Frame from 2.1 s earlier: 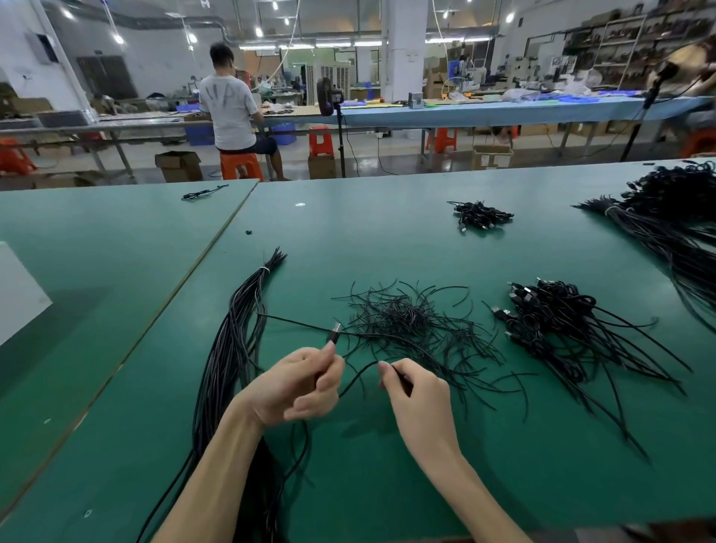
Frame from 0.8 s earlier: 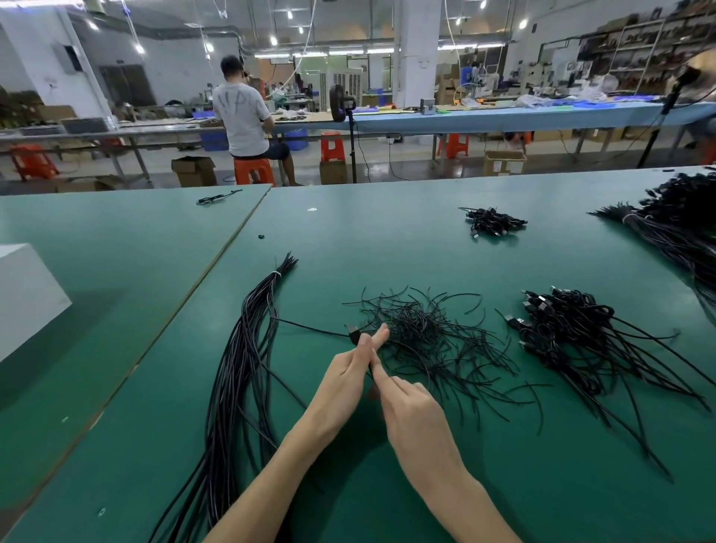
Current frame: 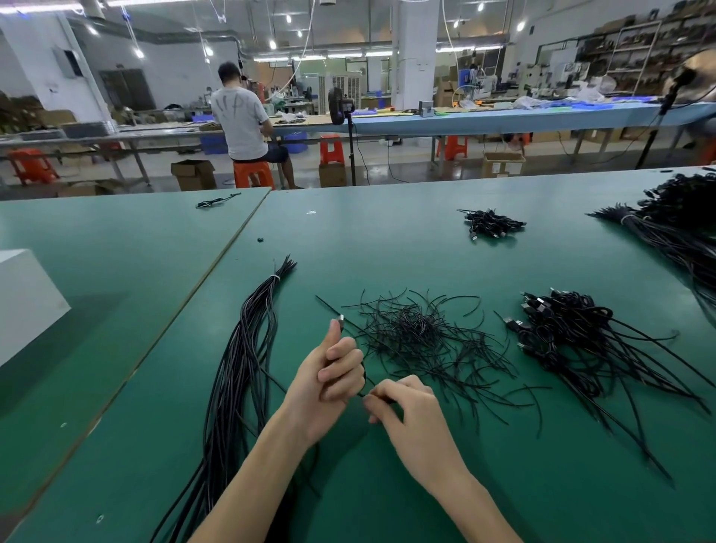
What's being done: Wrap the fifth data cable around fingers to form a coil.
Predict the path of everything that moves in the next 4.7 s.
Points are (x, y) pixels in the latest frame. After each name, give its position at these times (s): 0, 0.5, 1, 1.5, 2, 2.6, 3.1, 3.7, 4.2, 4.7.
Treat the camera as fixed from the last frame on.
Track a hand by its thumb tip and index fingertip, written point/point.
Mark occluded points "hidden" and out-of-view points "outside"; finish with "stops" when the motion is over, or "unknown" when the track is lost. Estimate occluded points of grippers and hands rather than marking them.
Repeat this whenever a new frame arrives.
black USB data cable: (354, 369) (391, 382) (357, 362) (366, 366) (347, 362) (367, 387) (361, 364) (376, 371) (363, 373) (362, 381)
left hand: (338, 322)/(338, 358) (402, 386)/(367, 408) (380, 368)/(378, 347) (367, 343)/(384, 356) (335, 317)/(348, 341) (377, 391)/(346, 430) (360, 330)/(380, 350) (358, 324)/(353, 367) (356, 330)/(379, 364) (367, 339)/(366, 376)
right hand: (365, 398)/(368, 416) (390, 405)/(376, 418) (387, 382)/(375, 375) (379, 386)/(368, 365) (373, 390)/(368, 403) (371, 401)/(364, 401) (375, 388)/(363, 385) (369, 395)/(370, 370) (374, 392)/(373, 377) (370, 396)/(373, 352)

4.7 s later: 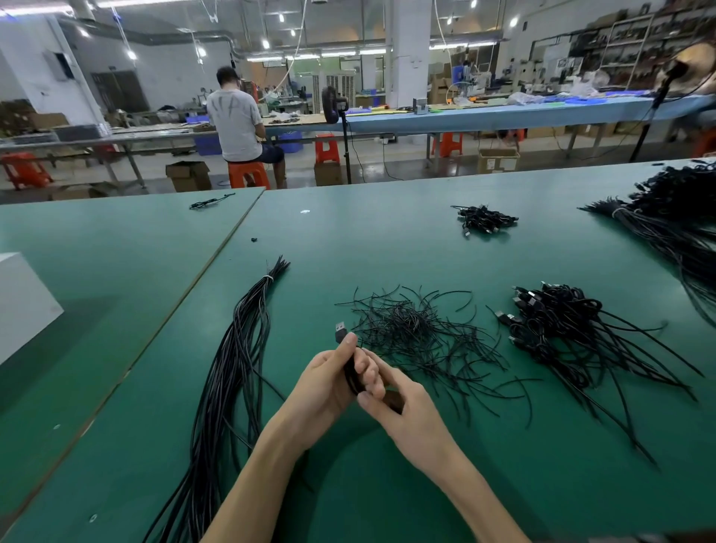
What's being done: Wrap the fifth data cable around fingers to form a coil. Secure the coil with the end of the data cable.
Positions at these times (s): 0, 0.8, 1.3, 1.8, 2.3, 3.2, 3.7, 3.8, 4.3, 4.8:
black USB data cable: (354, 376) (371, 385) (370, 384) (366, 388) (368, 383) (365, 388) (368, 392) (367, 391) (372, 380) (365, 379)
left hand: (357, 335)/(357, 372) (385, 356)/(383, 395) (379, 350)/(385, 394) (378, 352)/(382, 398) (377, 347)/(383, 396) (368, 350)/(378, 384) (367, 349)/(372, 389) (369, 351)/(370, 389) (370, 354)/(376, 384) (363, 353)/(370, 383)
right hand: (361, 391)/(364, 348) (366, 397)/(364, 353) (366, 394)/(368, 346) (361, 392)/(361, 359) (366, 391)/(369, 342) (362, 396)/(363, 348) (361, 398)/(359, 352) (364, 397)/(362, 352) (371, 394)/(371, 360) (366, 387)/(377, 341)

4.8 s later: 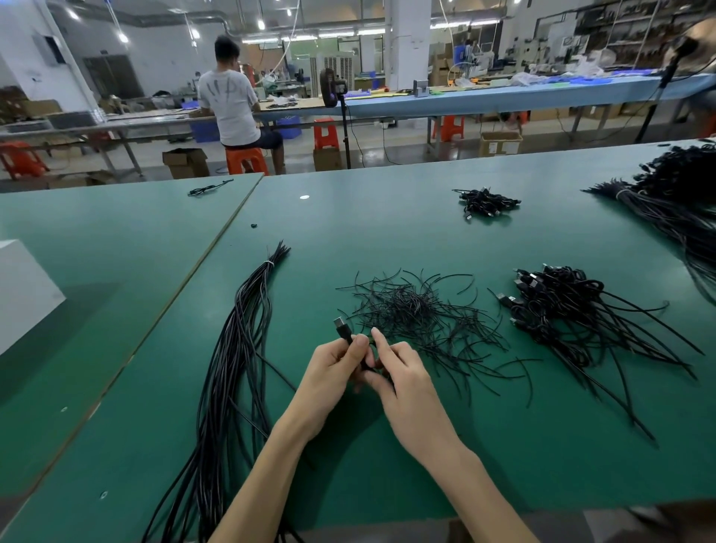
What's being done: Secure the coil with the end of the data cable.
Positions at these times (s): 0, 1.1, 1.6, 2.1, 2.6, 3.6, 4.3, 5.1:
black USB data cable: (367, 360) (367, 349) (366, 350) (368, 352) (367, 354) (360, 359) (360, 359) (389, 334)
left hand: (365, 334)/(372, 364) (371, 353)/(376, 340) (368, 352)/(373, 339) (365, 347)/(370, 335) (369, 349)/(378, 337) (352, 356)/(366, 345) (356, 355)/(370, 345) (346, 326)/(340, 336)
right hand: (368, 368)/(378, 323) (375, 368)/(379, 323) (366, 365)/(388, 320) (364, 364)/(377, 344) (373, 364)/(374, 370) (364, 373)/(373, 379) (363, 369)/(372, 387) (391, 348)/(394, 379)

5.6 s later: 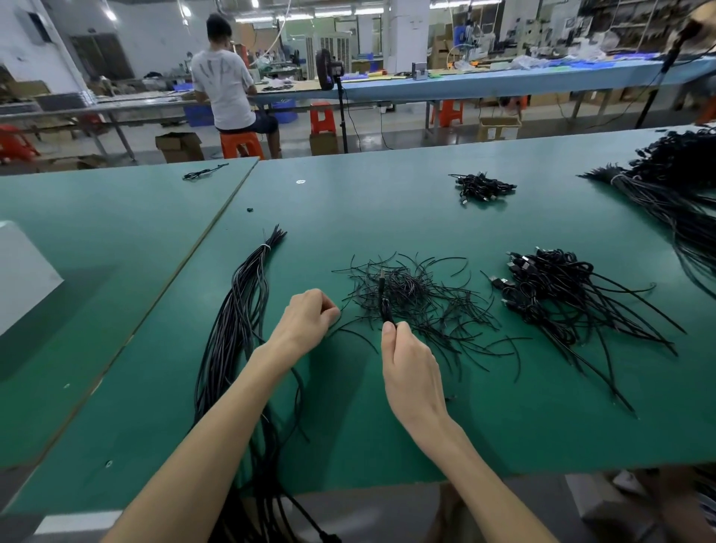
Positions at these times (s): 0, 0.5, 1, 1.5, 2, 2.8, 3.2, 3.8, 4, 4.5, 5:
black USB data cable: (386, 312) (383, 317) (369, 321) (371, 321) (368, 331) (369, 328) (368, 326) (371, 320) (372, 324) (377, 324) (377, 328)
thin black twist tie: (351, 333) (370, 343) (368, 335) (368, 339) (377, 348) (372, 343) (370, 340) (371, 333) (370, 336) (371, 329) (368, 329)
left hand: (332, 309)/(328, 317) (375, 329)/(370, 322) (369, 336)/(387, 316) (368, 345)/(382, 336) (385, 356)/(396, 314) (373, 339)/(371, 344) (368, 340)/(366, 349) (369, 331)/(362, 347) (370, 337)/(366, 346) (373, 332)/(365, 343) (368, 327)/(358, 347)
right hand: (388, 325)/(388, 355) (385, 326)/(386, 356) (374, 332)/(374, 362) (377, 327)/(379, 361) (378, 332)/(385, 367) (378, 327)/(382, 367) (374, 328)/(365, 362) (378, 329)/(378, 361) (377, 330)/(372, 350) (376, 331)/(397, 330) (393, 324)/(389, 333)

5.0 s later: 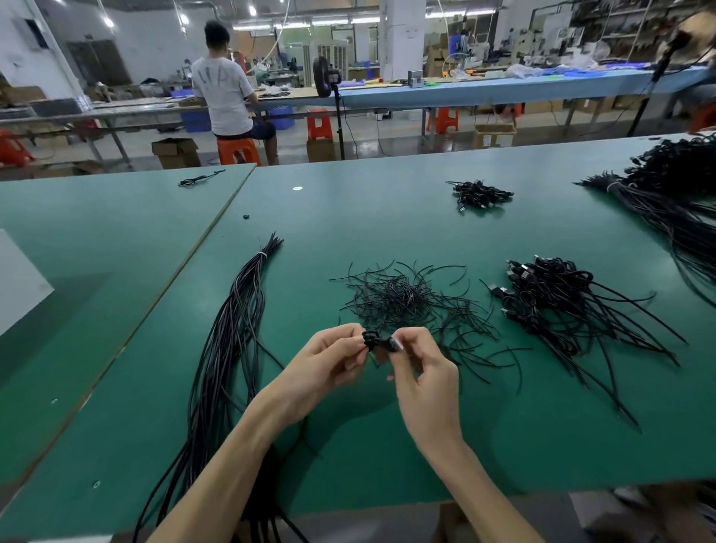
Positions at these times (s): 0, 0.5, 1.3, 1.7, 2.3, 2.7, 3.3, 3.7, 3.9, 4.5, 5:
black USB data cable: (376, 340) (368, 337) (383, 356) (374, 349) (360, 343) (375, 343) (376, 358) (354, 361) (351, 358) (360, 351) (365, 348)
thin black twist tie: (367, 341) (365, 339) (376, 352) (368, 345) (357, 339) (370, 342) (370, 348) (359, 348) (353, 347) (357, 344) (359, 343)
left hand: (367, 339)/(357, 360) (364, 333)/(352, 353) (376, 346)/(366, 368) (365, 338)/(355, 359) (352, 328)/(338, 351) (369, 336)/(358, 359) (368, 345)/(353, 365) (351, 330)/(339, 354) (352, 328)/(339, 354) (354, 328)/(344, 349) (351, 327)/(344, 352)
right hand: (392, 337)/(389, 346) (368, 347)/(374, 336) (398, 327)/(382, 334) (368, 357)/(375, 326) (354, 358)/(359, 394) (373, 343)/(363, 374) (367, 355)/(371, 342) (355, 378)/(347, 345) (342, 373)/(351, 358) (352, 363)/(367, 367) (361, 362)/(363, 366)

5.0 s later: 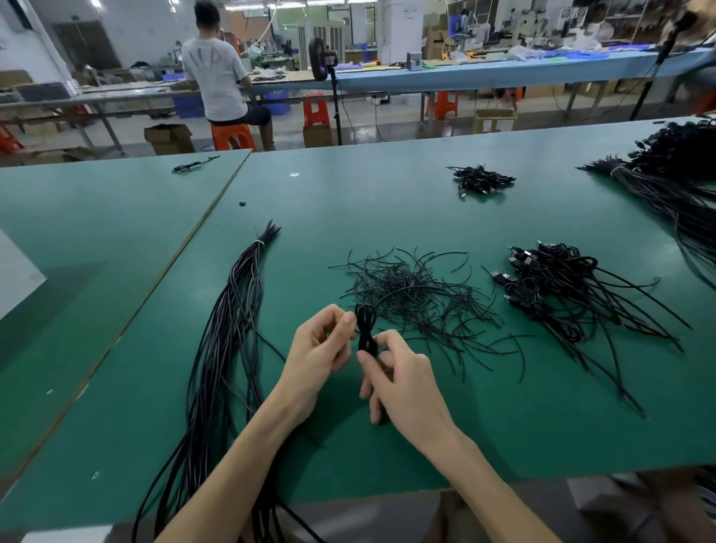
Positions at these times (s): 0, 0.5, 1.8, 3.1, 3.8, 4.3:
black USB data cable: (366, 336) (383, 349) (376, 337) (380, 347) stops
thin black twist tie: (360, 331) (379, 341) (380, 331) (384, 346) stops
left hand: (352, 315)/(345, 340) (378, 337)/(358, 359) (378, 344)/(379, 329) (382, 351)/(377, 347) (375, 337)/(375, 340) (383, 351)/(383, 345)
right hand: (362, 351)/(364, 354) (397, 333)/(386, 317) (386, 332)/(397, 340) (389, 334)/(383, 361) (394, 327)/(393, 352) (393, 327)/(397, 351)

